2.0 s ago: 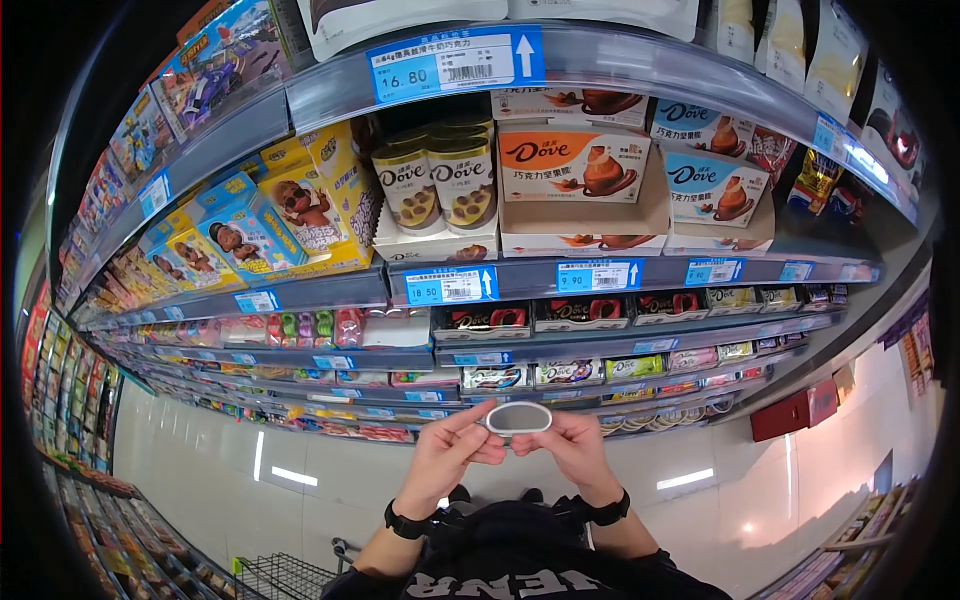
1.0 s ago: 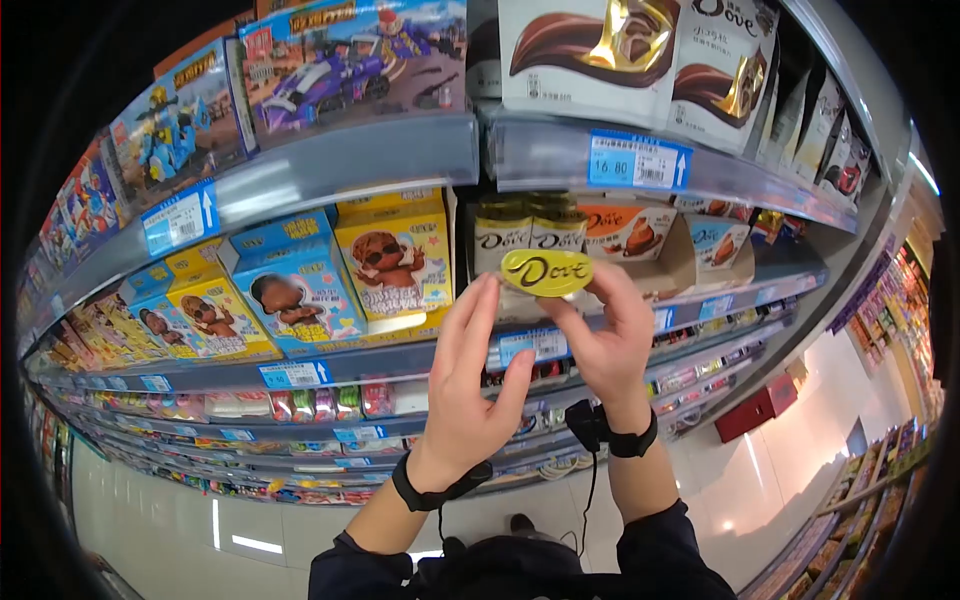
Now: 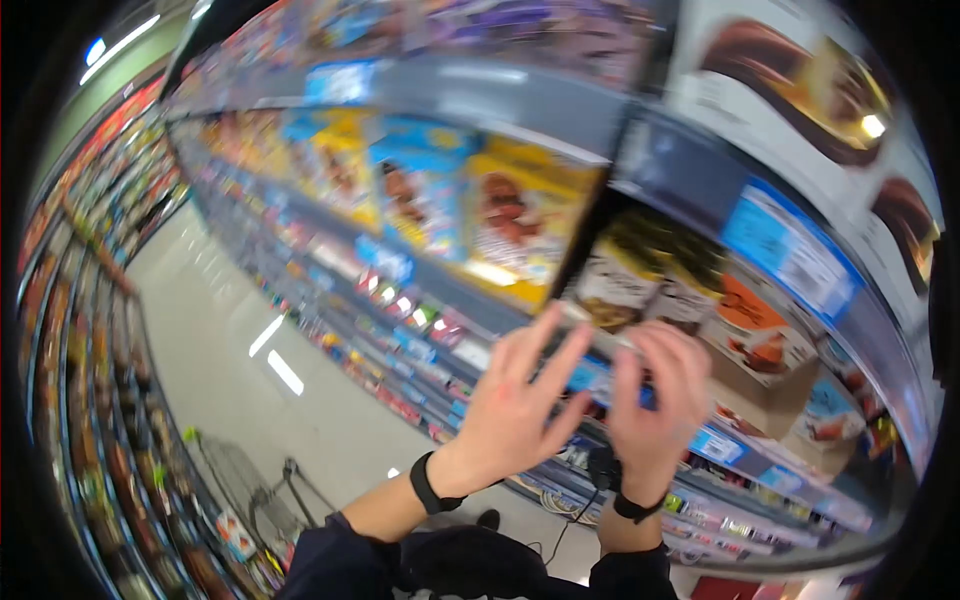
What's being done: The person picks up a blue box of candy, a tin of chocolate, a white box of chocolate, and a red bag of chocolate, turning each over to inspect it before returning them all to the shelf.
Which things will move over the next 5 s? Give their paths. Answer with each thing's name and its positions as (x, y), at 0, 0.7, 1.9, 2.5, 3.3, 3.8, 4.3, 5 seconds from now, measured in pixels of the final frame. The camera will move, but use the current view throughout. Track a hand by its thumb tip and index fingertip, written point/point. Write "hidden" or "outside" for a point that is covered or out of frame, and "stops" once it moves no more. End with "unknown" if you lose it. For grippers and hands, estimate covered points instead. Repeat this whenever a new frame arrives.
Dove chocolate tin with gold lid: hidden hidden (269, 548) (264, 545) (207, 507) (343, 480) (549, 535) (510, 478)
left hand: (581, 396)/(586, 328) (239, 503)/(224, 483) (266, 551)/(266, 549) (267, 544)/(271, 544) (209, 521)/(207, 512) (325, 508)/(328, 483) (512, 547)/(517, 519) (488, 488)/(507, 465)
right hand: (629, 354)/(640, 340) (215, 493)/(207, 485) (266, 539)/(270, 538) (265, 544)/(263, 538) (217, 506)/(212, 498) (363, 511)/(363, 474) (545, 572)/(569, 532) (507, 534)/(530, 509)

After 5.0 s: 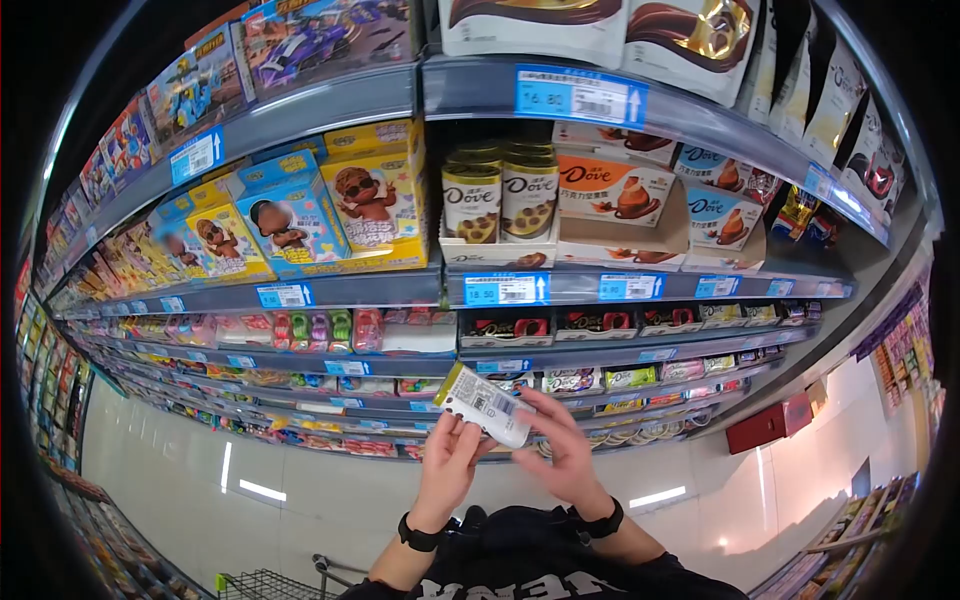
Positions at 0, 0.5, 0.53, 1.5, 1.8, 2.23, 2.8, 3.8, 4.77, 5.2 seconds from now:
Dove chocolate tin with gold lid: (485, 405) (476, 400) (481, 398) (501, 396) (511, 407) (547, 369) (551, 377) (554, 260) (531, 205) (542, 205)
left hand: (473, 426)/(476, 400) (459, 421)/(456, 390) (465, 420)/(460, 389) (495, 420)/(491, 397) (503, 427)/(503, 406) (530, 399)/(518, 363) (520, 385)/(517, 353) (469, 252)/(525, 235) (510, 246)/(503, 205) (519, 270)/(514, 231)
right hand: (515, 453)/(517, 417) (516, 442)/(520, 391) (520, 440)/(523, 390) (538, 441)/(541, 428) (543, 433)/(548, 400) (571, 391)/(579, 351) (573, 376)/(580, 352) (588, 238)/(566, 216) (559, 225)/(566, 197) (569, 235)/(578, 204)

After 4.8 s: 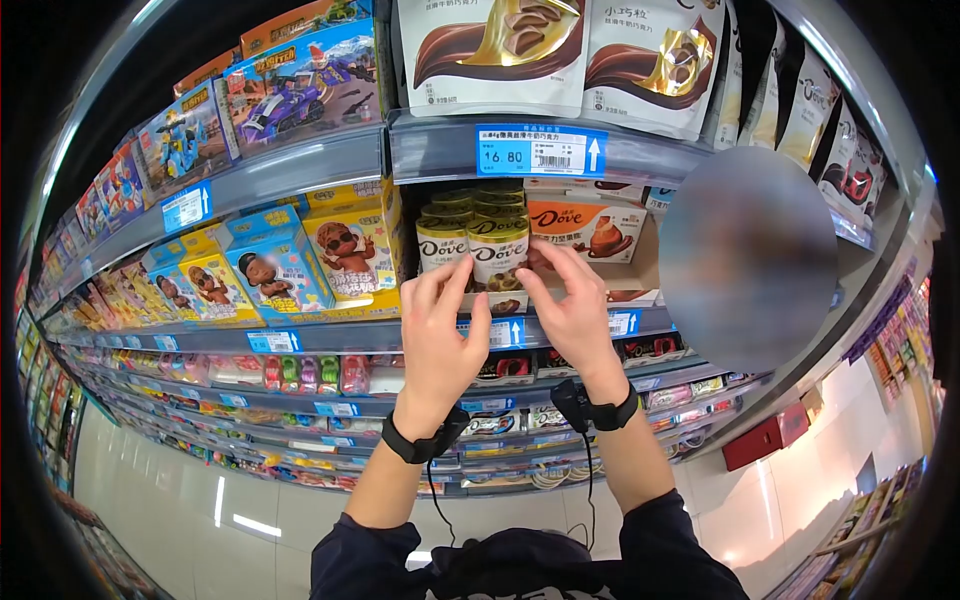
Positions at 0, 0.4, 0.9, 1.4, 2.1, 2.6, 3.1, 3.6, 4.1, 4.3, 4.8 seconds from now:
left hand: (481, 297)/(473, 259) (491, 318)/(484, 283) outside outside outside outside outside outside outside outside outside
right hand: (528, 274)/(534, 245) (537, 283)/(544, 253) (454, 540)/(434, 529) outside outside outside outside outside outside outside outside

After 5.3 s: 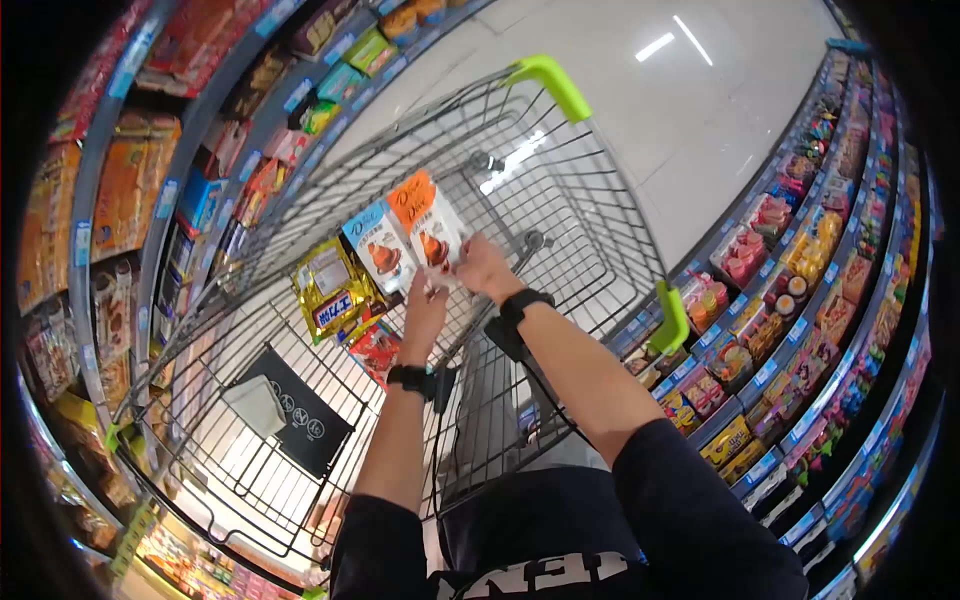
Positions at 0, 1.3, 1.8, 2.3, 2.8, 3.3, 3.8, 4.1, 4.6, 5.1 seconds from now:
white and orange Dove chocolate box: (430, 225) (708, 448) (709, 470) (700, 475) (710, 453) (719, 458) (718, 462) (720, 448) (729, 436) (718, 454)
left hand: (444, 291)/(419, 269) (810, 573)/(814, 562) (816, 562)/(815, 555) (814, 562)/(812, 554) (817, 572)/(827, 543) (808, 562)/(818, 539) (811, 565)/(828, 533) (813, 576)/(834, 539) (829, 559)/(828, 537) (804, 558)/(805, 544)
right hand: (453, 267)/(470, 247) outside/(752, 598) outside outside outside/(761, 584) (760, 597)/(755, 597) (761, 591)/(764, 584) (764, 590)/(774, 591) outside/(771, 585) (763, 591)/(768, 586)

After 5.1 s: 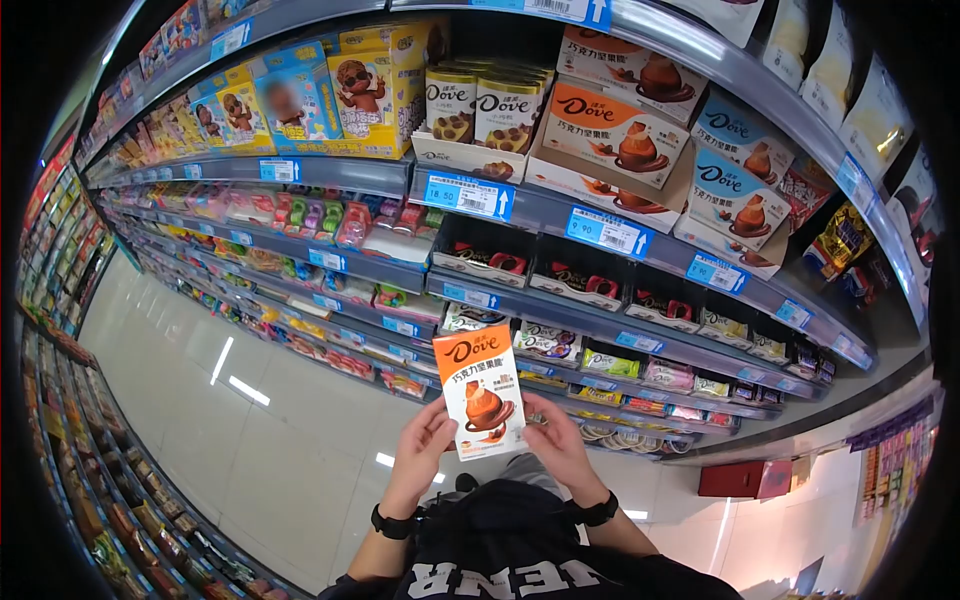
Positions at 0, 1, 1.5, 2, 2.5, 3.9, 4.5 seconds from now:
white and orange Dove chocolate box: (482, 391) (501, 412) (500, 422) (502, 422) (523, 403) (637, 159) (629, 136)
left hand: (453, 424)/(450, 395) (458, 436)/(457, 406) (450, 431)/(457, 406) (451, 428)/(461, 407) (467, 426)/(449, 388) (559, 161)/(582, 123) (577, 159)/(587, 107)
right hand: (525, 431)/(526, 393) (539, 431)/(536, 408) (540, 426)/(531, 401) (529, 432)/(528, 402) (535, 424)/(537, 403) (717, 201)/(735, 164) (703, 162)/(710, 134)

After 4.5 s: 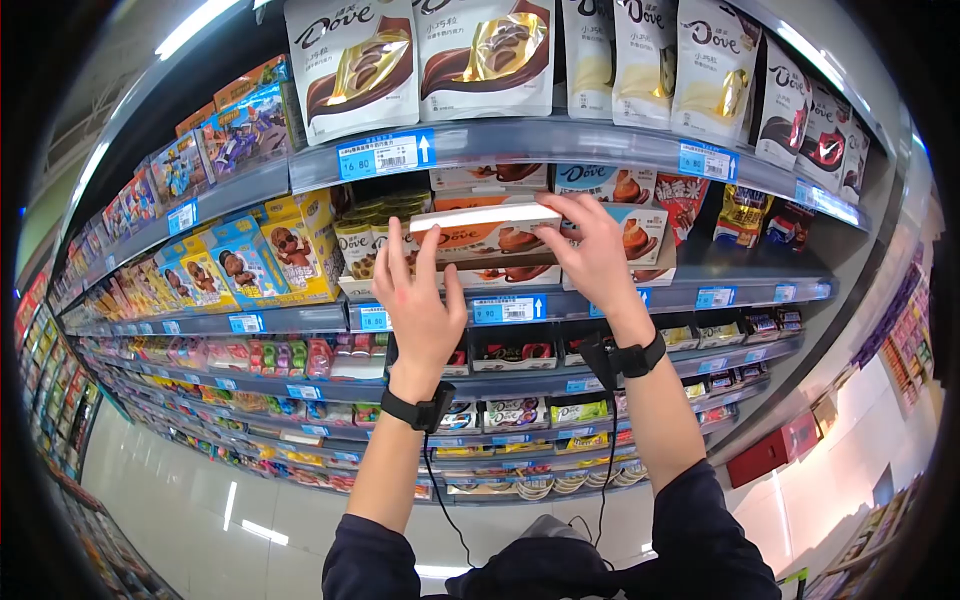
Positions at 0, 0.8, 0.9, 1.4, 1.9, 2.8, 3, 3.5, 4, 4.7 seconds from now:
white and orange Dove chocolate box: hidden hidden hidden hidden outside outside outside outside (545, 580) (567, 421)
left hand: (449, 269)/(439, 230) (491, 292)/(494, 275) (490, 295)/(493, 273) (422, 435)/(405, 416) outside outside outside outside outside (540, 433)/(523, 417)
right hand: (545, 229)/(544, 202) (531, 218)/(527, 198) (532, 219)/(527, 200) (445, 433)/(433, 421) outside outside outside outside (542, 565)/(534, 567) (620, 403)/(605, 397)

